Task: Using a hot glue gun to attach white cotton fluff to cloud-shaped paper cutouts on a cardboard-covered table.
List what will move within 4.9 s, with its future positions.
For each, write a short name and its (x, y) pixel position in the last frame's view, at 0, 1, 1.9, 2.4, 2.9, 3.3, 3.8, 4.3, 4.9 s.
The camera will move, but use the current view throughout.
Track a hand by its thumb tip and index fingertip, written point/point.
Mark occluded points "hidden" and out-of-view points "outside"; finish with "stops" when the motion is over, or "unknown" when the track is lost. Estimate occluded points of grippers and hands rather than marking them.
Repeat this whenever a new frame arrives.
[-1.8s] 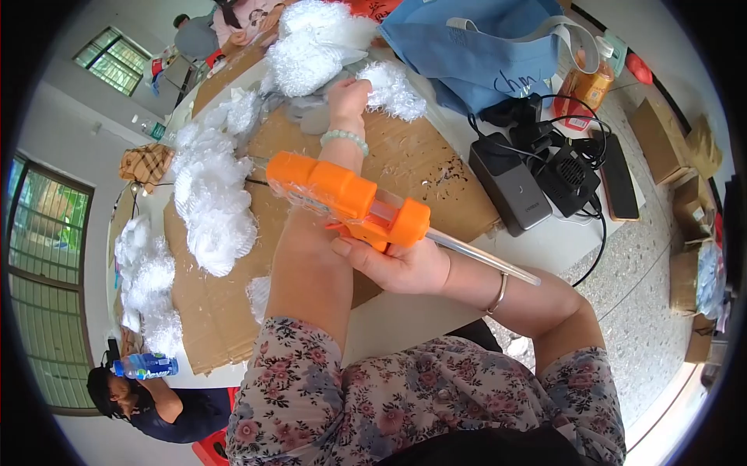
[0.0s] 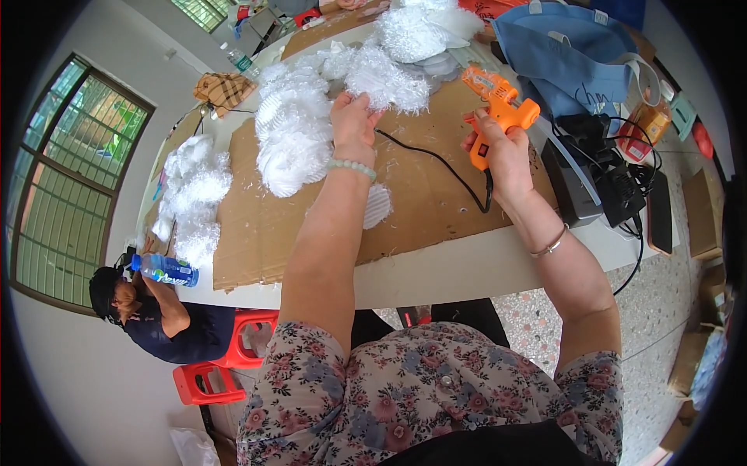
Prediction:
fluffy white cloud-shaped piece: (385, 79) (396, 61) (411, 96) (404, 99) (414, 104) (415, 105) (420, 103) (406, 77) (403, 82)
left hand: (367, 95)/(360, 90) (366, 68)/(355, 47) (401, 104)/(391, 101) (394, 98)/(386, 102) (401, 97)/(397, 98) (402, 99)/(399, 99) (401, 100)/(399, 94) (381, 81)/(382, 70) (379, 91)/(385, 76)

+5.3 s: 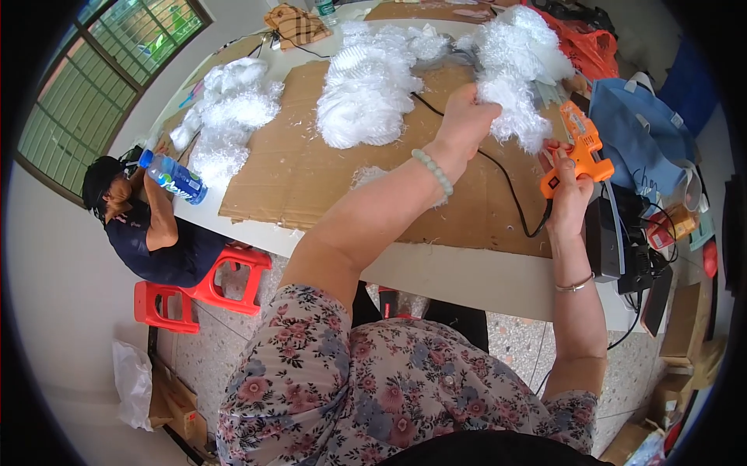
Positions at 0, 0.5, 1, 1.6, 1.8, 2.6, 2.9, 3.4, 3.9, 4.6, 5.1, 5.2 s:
orange hot glue gun: (580, 151) (582, 155) (584, 156) (585, 154) (587, 154) (577, 155) (579, 156) (574, 155) (550, 157) (539, 156) (525, 153) (505, 159)
fluffy white cloud-shaped piece: (514, 107) (454, 78) (520, 79) (536, 113) (488, 82) (419, 1) hidden hidden hidden hidden hidden hidden
left hand: (499, 109)/(500, 98) (443, 80)/(426, 72) (503, 77)/(493, 67) (524, 109)/(520, 101) (481, 79)/(471, 73) (407, 15)/(393, 16) (492, 56)/(488, 45) (517, 111)/(530, 110) (351, 103)/(366, 91) (279, 183)/(285, 179) (275, 179)/(284, 182) (272, 176)/(284, 184)
right hand: (564, 152)/(559, 144) (564, 153)/(558, 147) (564, 154)/(561, 150) (564, 151)/(563, 146) (563, 151)/(562, 146) (555, 157)/(554, 150) (556, 158)/(556, 151) (551, 158)/(552, 149) (527, 166)/(528, 161) (519, 167)/(518, 160) (507, 173)/(510, 163) (497, 182)/(503, 169)

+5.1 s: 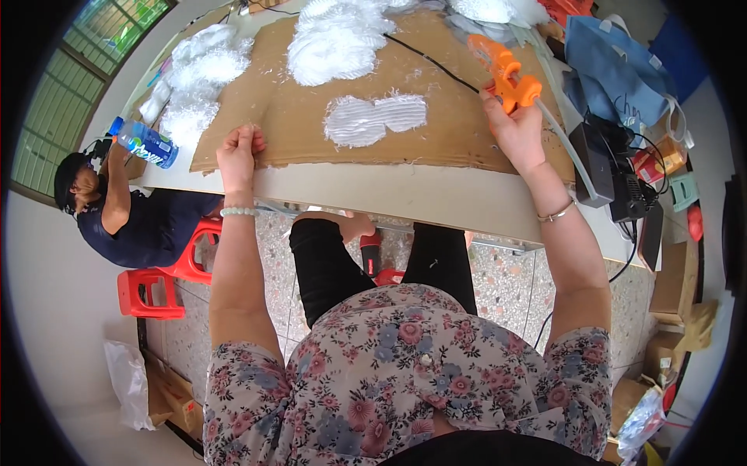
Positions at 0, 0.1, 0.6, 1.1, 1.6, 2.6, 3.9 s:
orange hot glue gun: (504, 77) (484, 82) (472, 91) (472, 95) (470, 95) (518, 43) (496, 72)
left hand: (247, 124)/(257, 127) (244, 121)/(257, 129) (250, 123)/(252, 124) (249, 127)/(252, 128) (251, 130)/(253, 127) (248, 140)/(255, 139) (245, 136)/(256, 138)
right hand: (487, 96)/(490, 88) (477, 104)/(483, 92) (469, 114)/(474, 102) (469, 120)/(472, 103) (470, 118)/(473, 103) (501, 55)/(506, 55) (485, 98)/(486, 78)

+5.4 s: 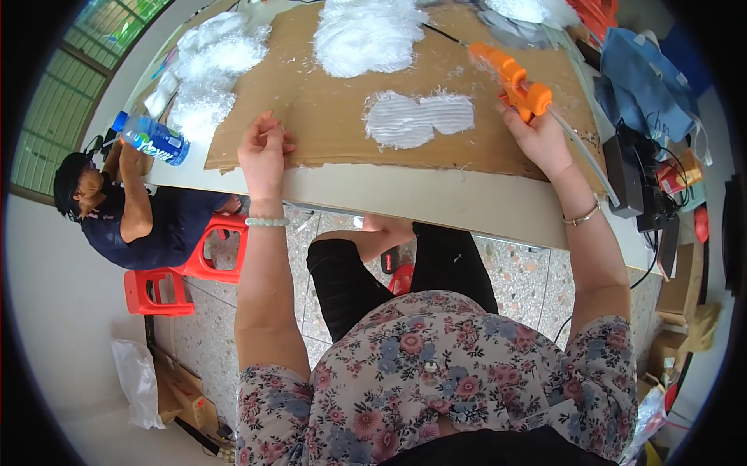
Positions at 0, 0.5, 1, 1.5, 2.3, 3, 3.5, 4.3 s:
orange hot glue gun: (514, 84) (512, 93) (521, 95) (589, 71) (607, 109) (598, 103) (588, 106) (585, 107)
left hand: (277, 126)/(276, 113) (429, 154)/(428, 127) (457, 160)/(456, 128) (441, 85)/(445, 75) (491, 36)/(473, 33) (383, 41)/(386, 26) (381, 112)/(379, 93) (390, 111)/(393, 100)
right hand: (508, 109)/(508, 92) (512, 126)/(504, 110) (520, 124)/(514, 111) (572, 79)/(562, 71) (591, 122)/(581, 108) (582, 113)/(572, 102) (569, 116)/(561, 108) (566, 120)/(558, 109)

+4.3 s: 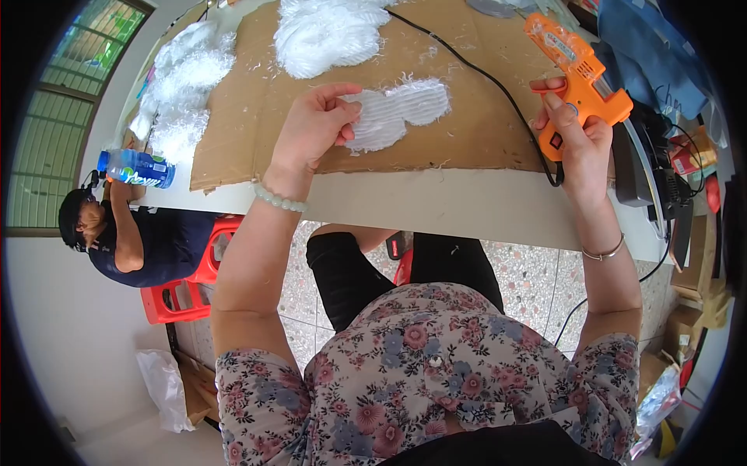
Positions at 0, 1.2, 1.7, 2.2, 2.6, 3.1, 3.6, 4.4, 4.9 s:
orange hot glue gun: (579, 82) (434, 57) (433, 58) (433, 58) (438, 53) (435, 55) (459, 29) (437, 50) (493, 61)
left hand: (357, 109)/(361, 94) (351, 114)/(339, 101) (350, 113)/(340, 99) (349, 115)/(343, 104) (351, 115)/(343, 104) (349, 119)/(350, 106) (365, 133)/(376, 115) (405, 157)/(393, 128) (406, 160)/(390, 126)
right hand: (556, 99)/(546, 86) (420, 85)/(415, 78) (419, 86)/(415, 79) (419, 85)/(412, 78) (423, 80)/(418, 73) (423, 83)/(417, 74) (439, 55)/(430, 48) (426, 75)/(419, 70) (499, 93)/(486, 83)

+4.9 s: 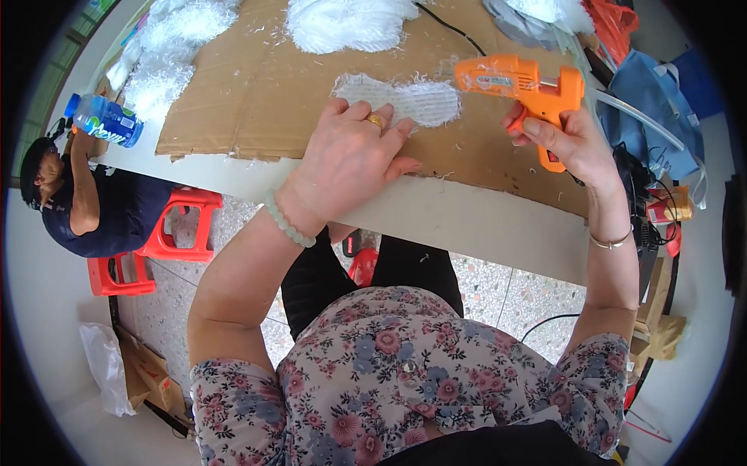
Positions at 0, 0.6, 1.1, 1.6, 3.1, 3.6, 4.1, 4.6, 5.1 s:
orange hot glue gun: (528, 89) (518, 101) (508, 99) (492, 94) (434, 70) (414, 71) (415, 67) stops
left hand: (409, 163)/(401, 123) (408, 163)/(402, 123) (408, 163)/(402, 125) (410, 164)/(402, 125) (411, 182)/(410, 138) stops
right hand: (527, 120)/(512, 106) (512, 130)/(512, 126) (505, 128)/(508, 124) (493, 125)/(499, 119) (446, 101)/(451, 84) (426, 102)/(435, 90) (425, 103)/(431, 96) (422, 95)/(435, 93) (420, 96)/(441, 97)

